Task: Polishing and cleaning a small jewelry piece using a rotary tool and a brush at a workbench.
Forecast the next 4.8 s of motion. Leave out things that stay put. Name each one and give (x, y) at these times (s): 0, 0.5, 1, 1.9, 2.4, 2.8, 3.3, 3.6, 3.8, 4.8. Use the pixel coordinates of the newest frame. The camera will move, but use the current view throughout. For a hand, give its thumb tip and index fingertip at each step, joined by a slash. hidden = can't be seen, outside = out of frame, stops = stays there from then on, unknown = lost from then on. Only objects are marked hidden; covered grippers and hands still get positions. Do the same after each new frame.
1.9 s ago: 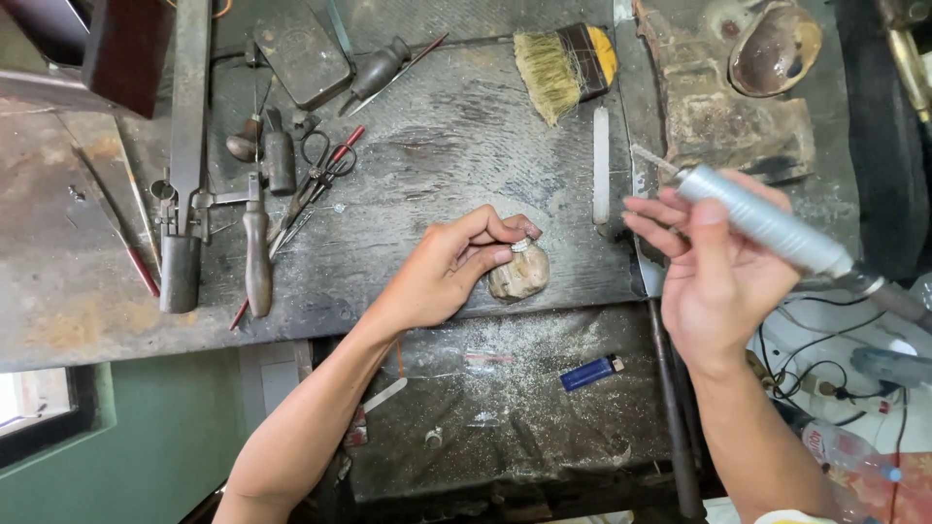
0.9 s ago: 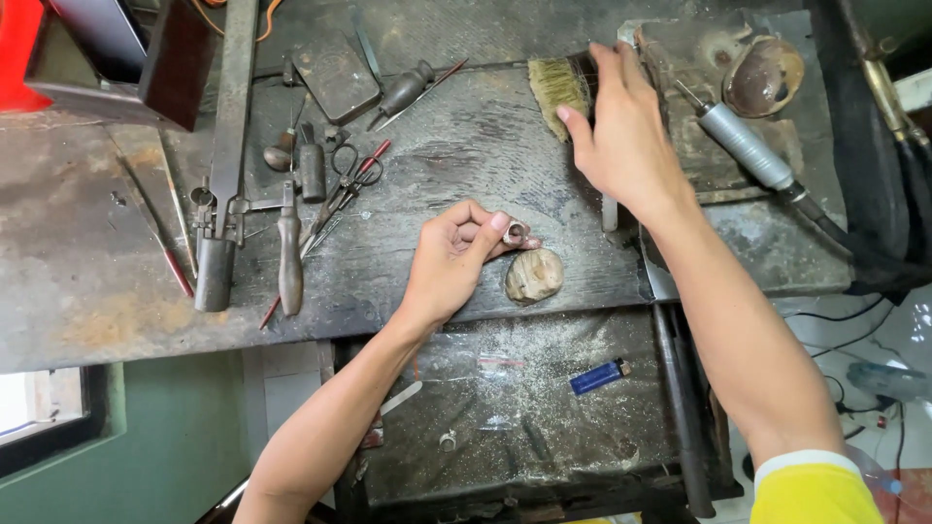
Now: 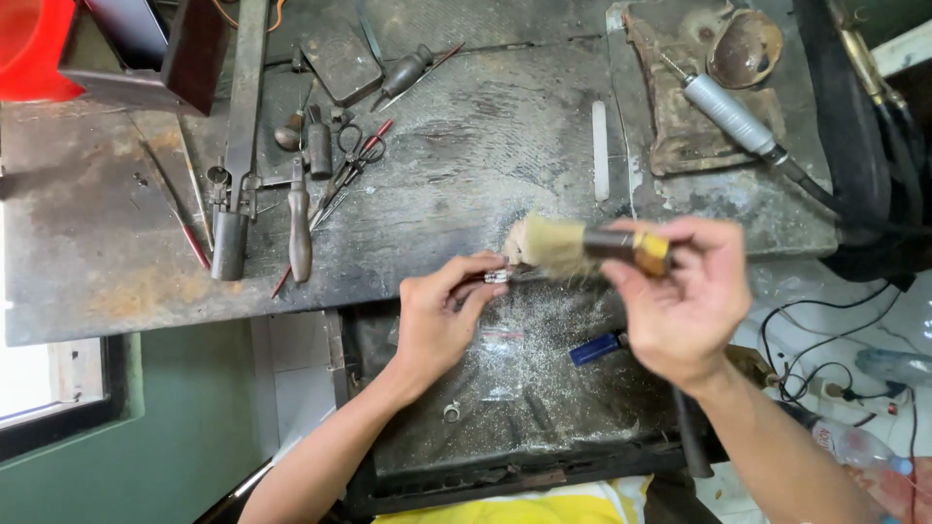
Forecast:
small silver ring: (497, 275) (490, 312) (476, 346) (506, 337) (513, 334) hidden hidden hidden hidden (478, 321)
yellow-handled bristle brush: (594, 246) (567, 307) (556, 329) (568, 334) (599, 326) (744, 199) (670, 168) (649, 160) (629, 139) (597, 271)
flat white stick: (600, 150) (600, 150) (600, 150) (600, 150) (600, 150) (606, 122) (526, 107) (417, 129) (409, 130) (404, 147)
left hand: (503, 287)/(502, 263) (492, 323)/(500, 305) (489, 345)/(492, 355) (511, 345)/(506, 333) (533, 336)/(549, 324) (643, 161)/(598, 162) (525, 143)/(511, 123) (417, 152)/(395, 146) (416, 169)/(403, 157) (488, 328)/(486, 311)
right hand: (620, 251)/(656, 238) (586, 321)/(590, 298) (556, 339)/(566, 308) (573, 348)/(582, 322) (595, 338)/(613, 305) (779, 220)/(763, 196) (698, 183)/(672, 168) (667, 175)/(657, 157) (648, 159)/(641, 140) (635, 292)/(617, 266)

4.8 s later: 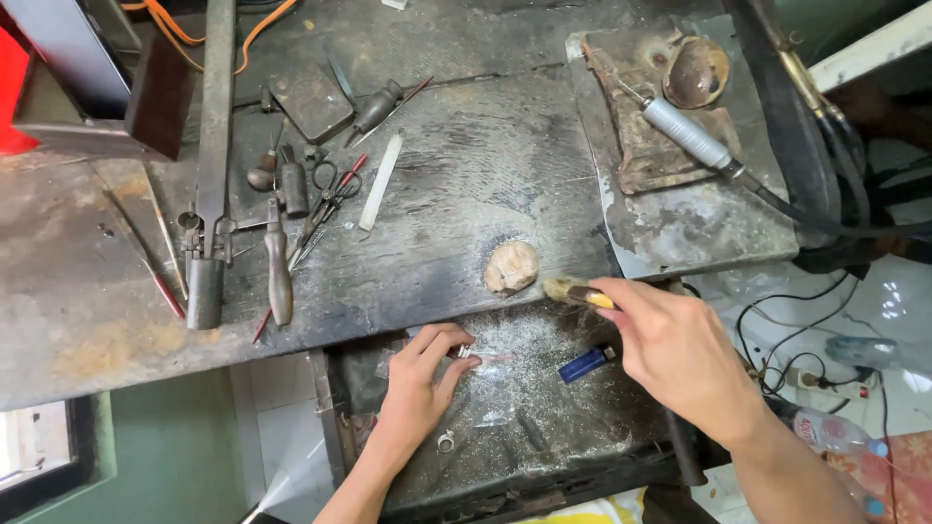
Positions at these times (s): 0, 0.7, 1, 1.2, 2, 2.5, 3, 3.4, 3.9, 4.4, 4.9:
yellow-handled bristle brush: (577, 294) (533, 118) (546, 139) (545, 145) (483, 95) (439, 181) (442, 281) (482, 195) (467, 201) (452, 207) (442, 223)
left hand: (475, 357)/(471, 340) (481, 363)/(476, 347) (484, 368)/(477, 350) (484, 371)/(477, 356) (480, 368)/(482, 359) (481, 372)/(490, 361) (470, 372)/(491, 355) (471, 375)/(490, 358) (470, 379)/(490, 361) (468, 378)/(492, 360) (477, 379)/(484, 370)
right hand: (615, 311)/(595, 288) (559, 139)/(538, 114) (569, 169)/(551, 151) (574, 162)/(557, 140) (516, 97)/(482, 79) (474, 177)/(421, 176) (482, 269)/(445, 279) (523, 198)/(498, 206) (495, 202)/(489, 160) (479, 251)/(438, 203) (476, 282)/(427, 218)

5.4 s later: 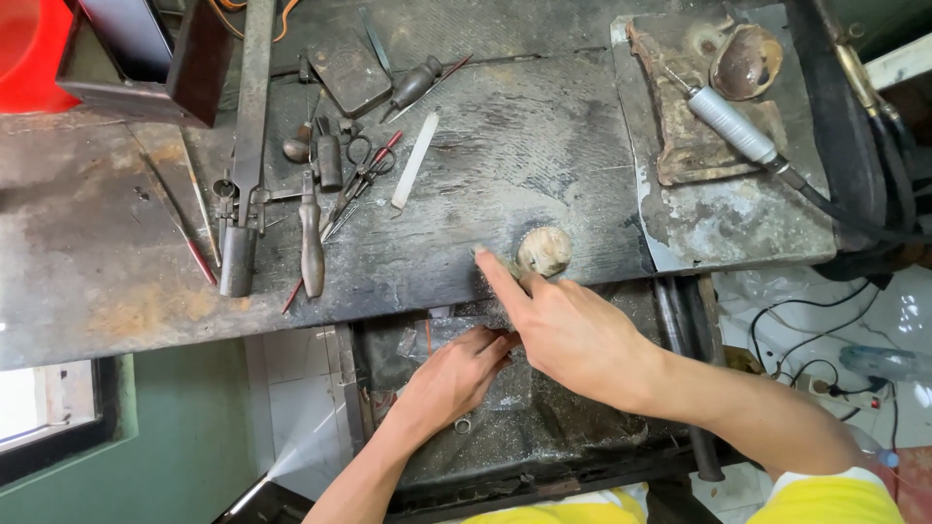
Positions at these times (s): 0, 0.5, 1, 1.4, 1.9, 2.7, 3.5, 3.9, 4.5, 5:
yellow-handled bristle brush: (472, 218) (461, 234) (490, 295) (508, 321) (544, 239) (579, 264) (606, 226) (602, 275) (637, 246) (595, 294)
right hand: (546, 312)/(488, 255) (511, 279)/(437, 226) (542, 329)/(485, 301) (568, 339)/(511, 319) (587, 243)/(544, 234) (634, 291)/(582, 273) (664, 238)/(601, 237) (652, 294)/(594, 276) (677, 263)/(649, 244) (623, 312)/(592, 292)

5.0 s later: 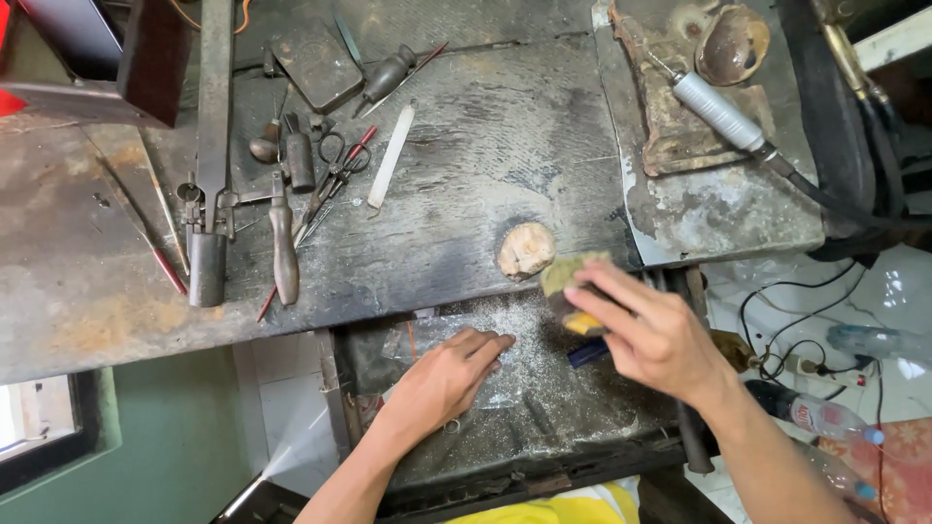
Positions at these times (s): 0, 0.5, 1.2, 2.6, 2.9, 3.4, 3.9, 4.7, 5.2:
yellow-handled bristle brush: (578, 293) (534, 305) (458, 204) (427, 256) (425, 322) (321, 283) (319, 254) (496, 334) (554, 330)
left hand: (495, 363)/(507, 339) (489, 365)/(506, 343) (489, 366)/(496, 353) (485, 366)/(496, 352) (483, 370)/(489, 354) (480, 367)/(486, 354) (487, 367)/(496, 352) (492, 373)/(504, 355) (494, 394)/(520, 385)
right hand: (607, 310)/(575, 291) (570, 313)/(534, 302) (461, 245)/(433, 192) (466, 238)/(431, 256) (476, 295)/(444, 317) (373, 267)/(318, 281) (355, 263)/(329, 266) (554, 308)/(496, 318) (550, 344)/(575, 343)

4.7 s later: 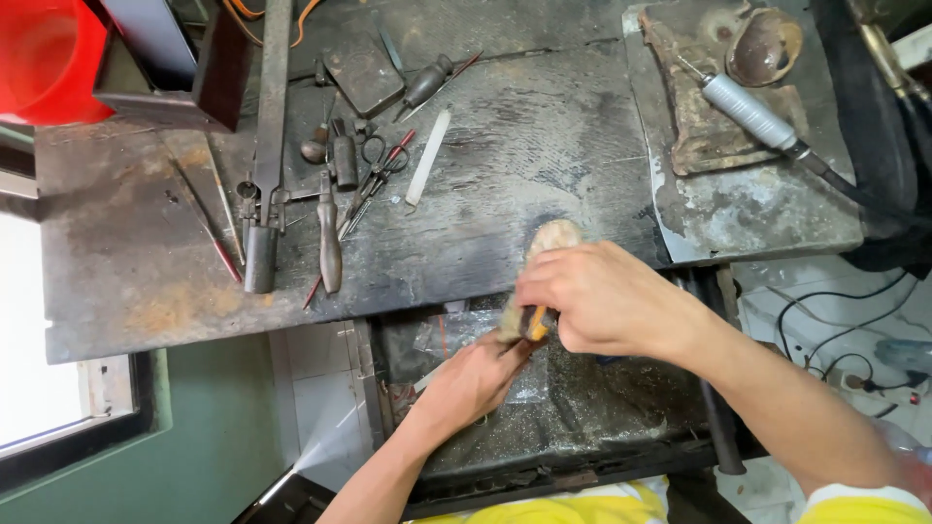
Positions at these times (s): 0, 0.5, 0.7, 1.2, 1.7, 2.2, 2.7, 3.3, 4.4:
small silver ring: hidden hidden hidden hidden hidden (519, 306) (502, 308) (499, 361) (511, 227)
yellow-handled bristle brush: (526, 320) (577, 320) (550, 348) (544, 332) (561, 320) (606, 298) (583, 321) (579, 321) (565, 108)
left hand: (520, 364)/(532, 347) (522, 385)/(547, 377) (546, 358)/(529, 354) (530, 334)/(529, 332) (517, 317)/(519, 307) (531, 318)/(514, 289) (508, 311)/(510, 299) (519, 356)/(520, 313) (528, 238)/(521, 220)
right hand: (582, 298)/(526, 307) (577, 335)/(602, 335) (563, 365)/(564, 358) (571, 342)/(572, 332) (578, 327)/(580, 316) (608, 305)/(624, 297) (603, 339)/(613, 337) (579, 339)/(604, 330) (625, 282)/(629, 266)

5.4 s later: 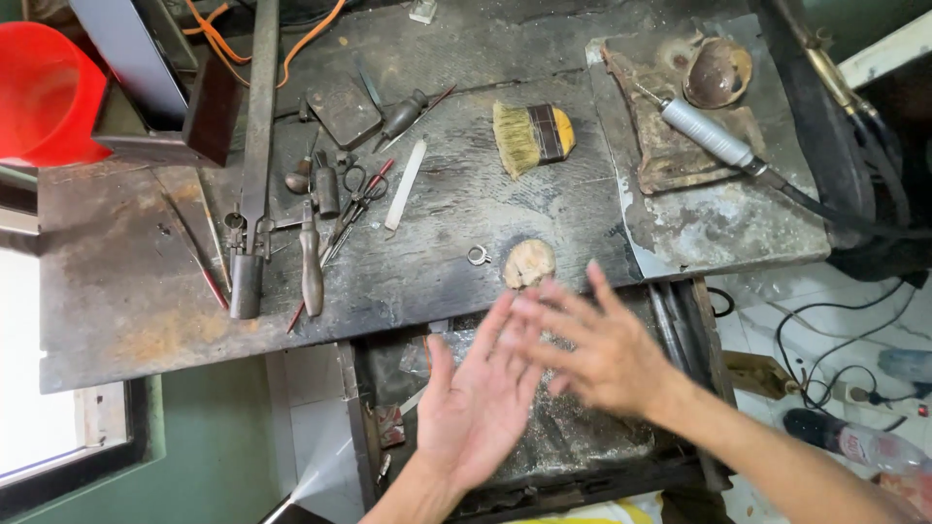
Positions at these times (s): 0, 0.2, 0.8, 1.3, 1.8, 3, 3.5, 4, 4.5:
silver rotary tool handpiece: (708, 132) (708, 132) (619, 233) (547, 297) (541, 279) (571, 293) (563, 269) (572, 288) (569, 289)
small metal chuck key: hidden hidden hidden hidden (375, 215) (659, 233) (636, 255) (534, 300) (539, 307)
left hand: (433, 338)/(513, 295) (514, 393)/(503, 406) (545, 306)/(526, 254) (520, 302)/(518, 305) (516, 283)/(519, 278) (550, 308)/(540, 289) (522, 288)/(513, 265) (525, 299)/(528, 287) (527, 303)/(529, 300)
right hand: (536, 388)/(507, 339) (701, 173)/(725, 141) (641, 257)/(658, 226) (438, 253)/(442, 235) (370, 221)/(372, 208) (659, 226)/(656, 226) (644, 240)/(652, 234) (543, 309)/(554, 299) (538, 321)/(550, 322)

